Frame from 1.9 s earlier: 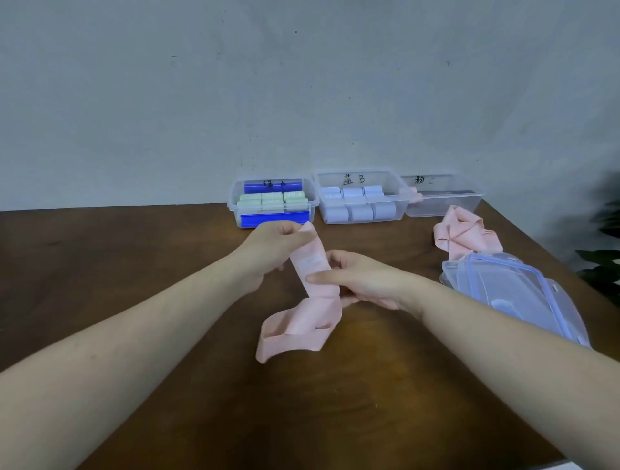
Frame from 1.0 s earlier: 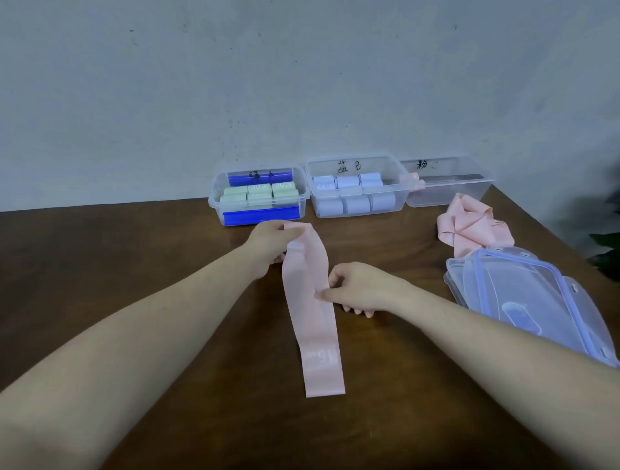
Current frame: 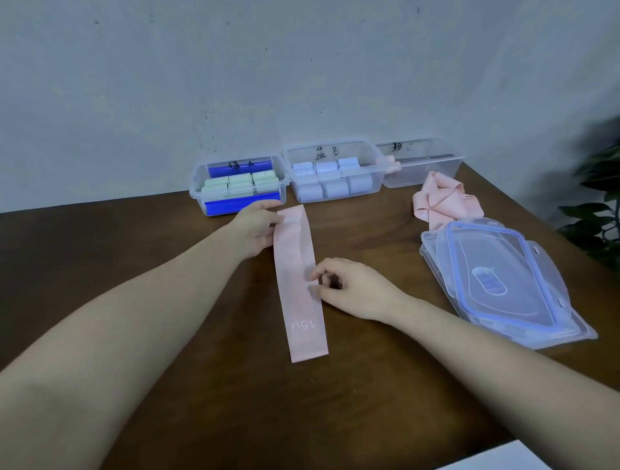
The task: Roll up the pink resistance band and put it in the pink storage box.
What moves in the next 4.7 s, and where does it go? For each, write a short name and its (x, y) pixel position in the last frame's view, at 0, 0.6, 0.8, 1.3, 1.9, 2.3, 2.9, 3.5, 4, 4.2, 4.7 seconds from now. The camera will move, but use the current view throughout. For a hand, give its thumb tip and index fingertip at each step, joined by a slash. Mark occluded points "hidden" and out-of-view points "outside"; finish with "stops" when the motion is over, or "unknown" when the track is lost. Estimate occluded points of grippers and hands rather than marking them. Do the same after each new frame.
pink resistance band: (298, 284) (302, 287) (303, 286) (304, 295) (304, 294) (303, 288) (302, 281) (301, 277) (300, 273) (300, 271) (300, 267)
left hand: (283, 221)/(282, 203) (286, 237)/(292, 231) (297, 300)/(304, 297) (306, 363)/(309, 357) (303, 362)/(310, 353) (306, 351)/(311, 347) (305, 341)/(311, 338) (300, 329)/(305, 323) (298, 327)/(304, 320) (297, 325)/(304, 318) (295, 312)/(305, 304)
right hand: (313, 286)/(309, 278) (311, 329)/(300, 308) (317, 352)/(305, 325) (321, 363)/(309, 347) (322, 363)/(313, 352) (320, 354)/(310, 345) (318, 347)/(309, 337) (317, 335)/(311, 327) (317, 325)/(308, 318) (315, 320)/(307, 311) (314, 314)/(306, 302)

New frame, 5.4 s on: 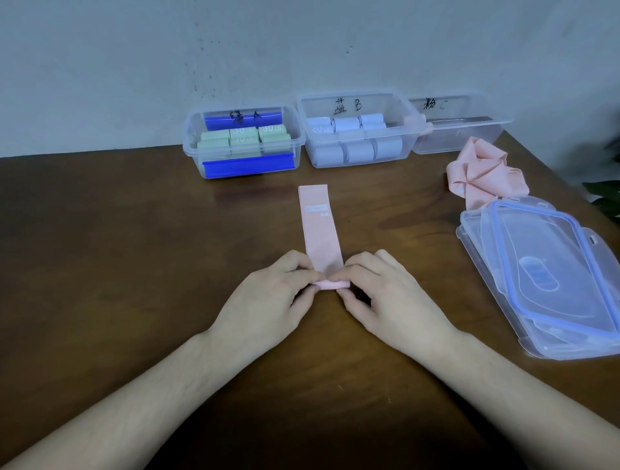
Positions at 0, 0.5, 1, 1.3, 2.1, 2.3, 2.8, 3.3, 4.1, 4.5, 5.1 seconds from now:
pink resistance band: (322, 242) (321, 238) (321, 232) (320, 227) (319, 218) (318, 214) (316, 209) (321, 246) (325, 279) (326, 272) (323, 260)
left hand: (318, 286)/(325, 277) (315, 278)/(324, 268) (313, 261)/(323, 249) (311, 260)/(320, 249) (314, 242)/(323, 225) (313, 234)/(319, 217) (309, 222)/(316, 206) (311, 262)/(320, 248) (319, 303)/(323, 281) (315, 279)/(321, 267) (316, 274)/(319, 245)
right hand: (342, 292)/(330, 279) (342, 283)/(329, 269) (341, 269)/(328, 256) (339, 260)/(327, 241) (334, 240)/(324, 226) (334, 237)/(325, 214) (332, 224)/(322, 206) (336, 260)/(323, 243) (342, 295)/(327, 279) (337, 287)/(328, 268) (338, 272)/(330, 255)

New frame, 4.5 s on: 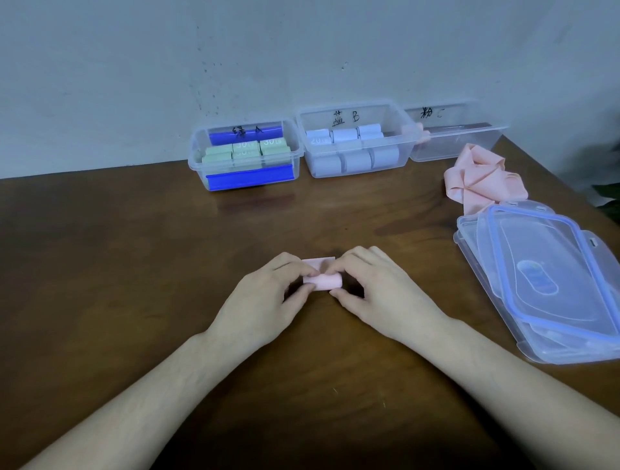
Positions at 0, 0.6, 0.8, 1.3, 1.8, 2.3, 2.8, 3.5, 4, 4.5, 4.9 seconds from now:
pink resistance band: (323, 278) (320, 267) (320, 262) (334, 260) (333, 254) (394, 226) (466, 171) (470, 106) (446, 134) (425, 141) (421, 144)
left hand: (312, 285)/(317, 274) (313, 280)/(317, 252) (309, 270)/(317, 241) (318, 265)/(334, 237) (344, 265)/(344, 209) (395, 239)/(401, 185) (462, 182)/(477, 140) (444, 95)/(448, 89) (425, 118)/(426, 120) (418, 125)/(415, 129) (416, 125)/(412, 129)
right hand: (334, 293)/(325, 274) (335, 278)/(326, 262) (332, 272)/(322, 257) (334, 279)/(342, 265) (355, 286)/(350, 266) (410, 234)/(397, 206) (478, 176)/(471, 166) (480, 100)/(475, 99) (451, 129)/(449, 129) (435, 138)/(428, 135) (433, 143)/(428, 140)

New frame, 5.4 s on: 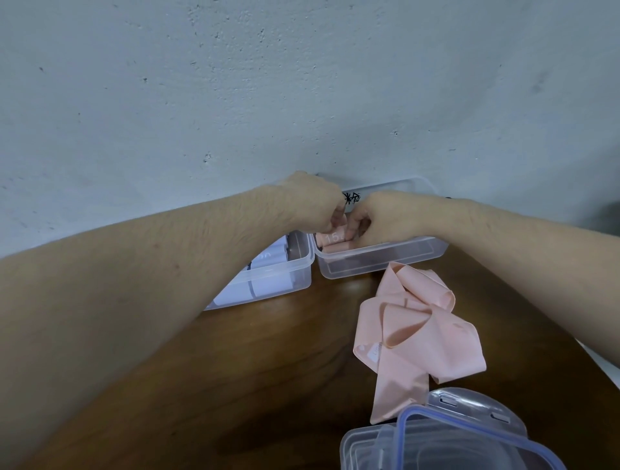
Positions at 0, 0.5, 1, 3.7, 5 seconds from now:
pink resistance band: (405, 353) (405, 353) (405, 353) outside outside
left hand: (334, 222)/(337, 223) (333, 225)/(338, 222) (355, 242)/(356, 244) (168, 395)/(194, 397) outside
right hand: (352, 244)/(345, 241) (354, 240)/(346, 237) (389, 232)/(404, 243) outside outside

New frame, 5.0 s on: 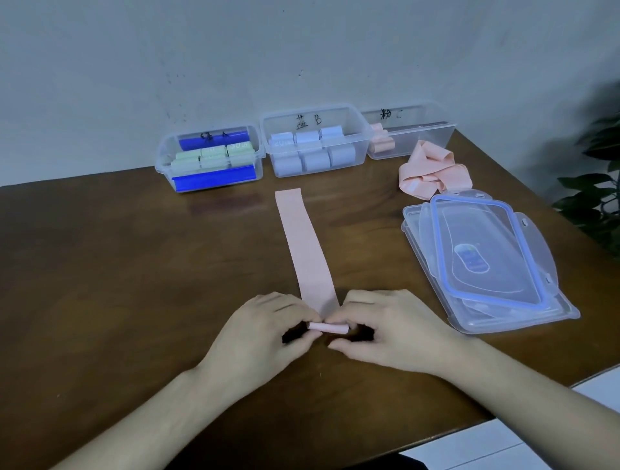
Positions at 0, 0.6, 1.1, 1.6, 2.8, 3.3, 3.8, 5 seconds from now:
pink resistance band: (308, 262) (308, 274) (306, 273) (306, 270) (302, 261) (302, 257) (302, 253) (299, 242)
left hand: (320, 335)/(323, 323) (316, 353)/(318, 352) (317, 349)/(324, 340) (314, 346)/(319, 340) (307, 329)/(311, 323) (308, 329)/(312, 318) (303, 323)/(309, 309) (296, 296)/(303, 284)
right hand: (331, 339)/(320, 324) (338, 344)/(325, 336) (337, 345)/(328, 340) (334, 342)/(324, 334) (328, 322)/(316, 316) (325, 316)/(315, 312) (327, 308)/(316, 301) (324, 288)/(309, 270)

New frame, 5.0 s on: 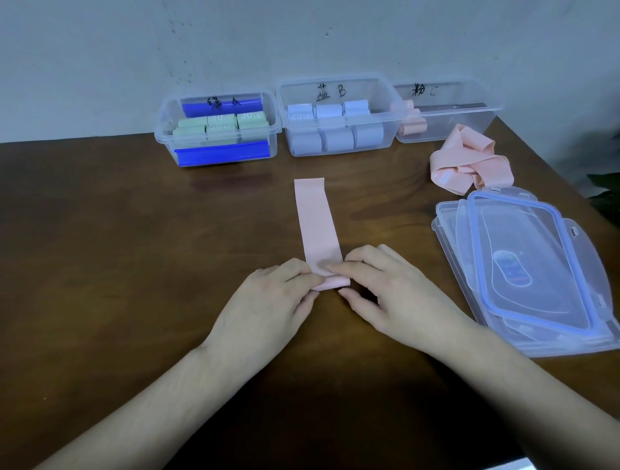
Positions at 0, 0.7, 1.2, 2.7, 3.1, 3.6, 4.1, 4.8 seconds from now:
pink resistance band: (320, 238) (323, 259) (318, 266) (315, 251) (315, 247) (314, 240) (314, 236) (319, 281)
left hand: (313, 299)/(321, 285) (318, 319)/(324, 309) (321, 327)/(326, 312) (302, 295)/(313, 283) (300, 288)/(311, 277) (301, 280)/(310, 262) (303, 266)/(310, 250) (311, 309)/(319, 291)
right hand: (345, 292)/(329, 270) (343, 310)/(325, 300) (339, 320)/(325, 309) (336, 293)/(326, 278) (333, 283)/(322, 263) (330, 272)/(317, 248) (329, 259)/(317, 245) (332, 312)/(323, 296)

